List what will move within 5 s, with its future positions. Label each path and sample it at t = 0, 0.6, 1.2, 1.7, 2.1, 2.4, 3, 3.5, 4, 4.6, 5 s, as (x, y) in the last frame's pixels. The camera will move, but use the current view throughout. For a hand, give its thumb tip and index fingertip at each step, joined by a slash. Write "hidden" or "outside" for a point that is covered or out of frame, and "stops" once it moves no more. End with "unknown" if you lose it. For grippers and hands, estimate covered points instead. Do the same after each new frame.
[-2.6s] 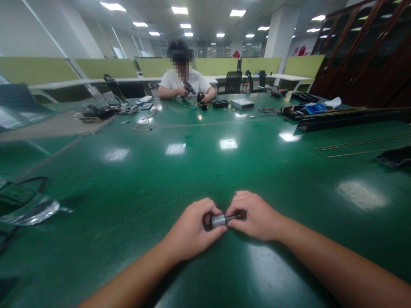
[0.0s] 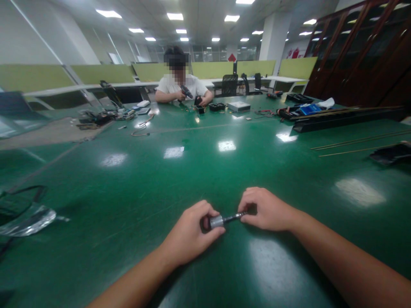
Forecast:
right hand: (243, 219)/(241, 218) (248, 215)/(247, 213) (227, 228)/(224, 221) (230, 225)/(227, 221) (229, 226)/(227, 223) (230, 225)/(229, 224) (234, 224)/(232, 223) (235, 224)/(233, 222) (239, 223)/(237, 221) (244, 221)/(242, 218) (249, 217)/(248, 214)

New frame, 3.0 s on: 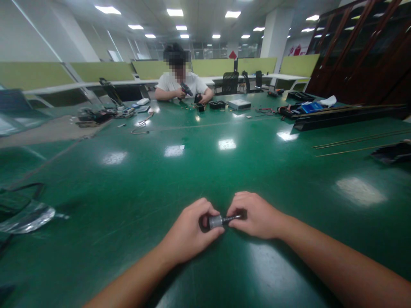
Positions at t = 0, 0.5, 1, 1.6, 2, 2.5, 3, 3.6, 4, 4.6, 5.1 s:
right hand: (232, 223)/(229, 221) (233, 223)/(231, 221) (237, 222)/(235, 220) (242, 220)/(240, 217) (247, 216)/(246, 213) (231, 225)/(231, 221) (229, 224)/(224, 220) (226, 225)/(224, 223) (225, 226)/(227, 224) stops

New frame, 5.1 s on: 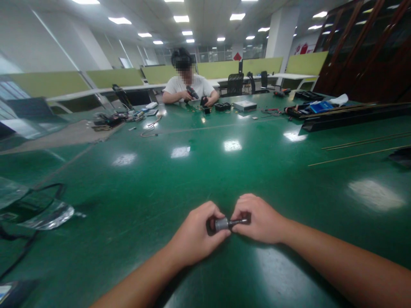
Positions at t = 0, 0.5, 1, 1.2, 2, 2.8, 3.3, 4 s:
right hand: (234, 228)/(235, 226) (235, 228)/(236, 225) (235, 228)/(237, 226) (237, 227)/(238, 225) (240, 227)/(241, 224) (250, 225)/(250, 221) (245, 220)/(246, 218) (235, 229)/(230, 222)

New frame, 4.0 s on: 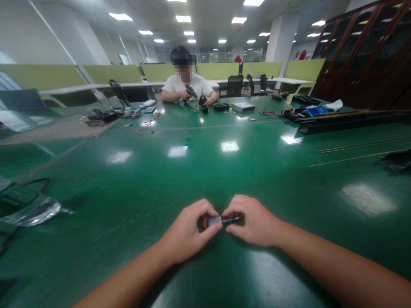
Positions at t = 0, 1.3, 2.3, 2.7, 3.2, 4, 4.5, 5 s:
left hand: (220, 223)/(218, 222) (219, 232)/(216, 225) (220, 232)/(216, 225) (220, 232)/(216, 224) (220, 232)/(216, 225) (220, 232)/(216, 225) (222, 232)/(216, 225) (221, 228)/(218, 225)
right hand: (229, 229)/(224, 222) (228, 229)/(227, 226) (232, 229)/(230, 227) (234, 228)/(233, 226) (236, 228)/(235, 224) (244, 226)/(242, 223) (245, 224)/(246, 221) (228, 229)/(225, 224)

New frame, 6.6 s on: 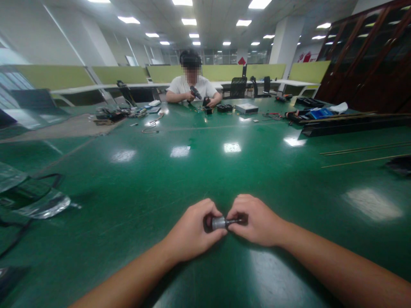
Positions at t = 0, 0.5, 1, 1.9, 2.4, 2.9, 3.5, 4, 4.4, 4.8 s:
right hand: (231, 227)/(230, 224) (234, 227)/(232, 224) (237, 226)/(236, 224) (242, 225)/(241, 224) (245, 225)/(244, 223) (251, 222)/(249, 220) (229, 226)/(226, 221) (230, 225)/(229, 223) stops

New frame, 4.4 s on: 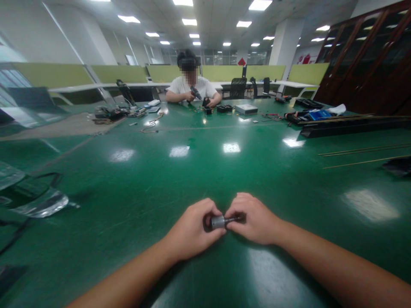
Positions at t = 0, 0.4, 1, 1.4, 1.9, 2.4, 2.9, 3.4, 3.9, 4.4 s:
right hand: (229, 226)/(227, 223) (229, 226)/(228, 224) (231, 227)/(229, 223) (233, 227)/(230, 224) (234, 226)/(232, 223) (237, 224)/(235, 222) (240, 223)/(237, 221) (242, 223)/(239, 221) (246, 222)/(243, 220) (250, 218)/(248, 216)

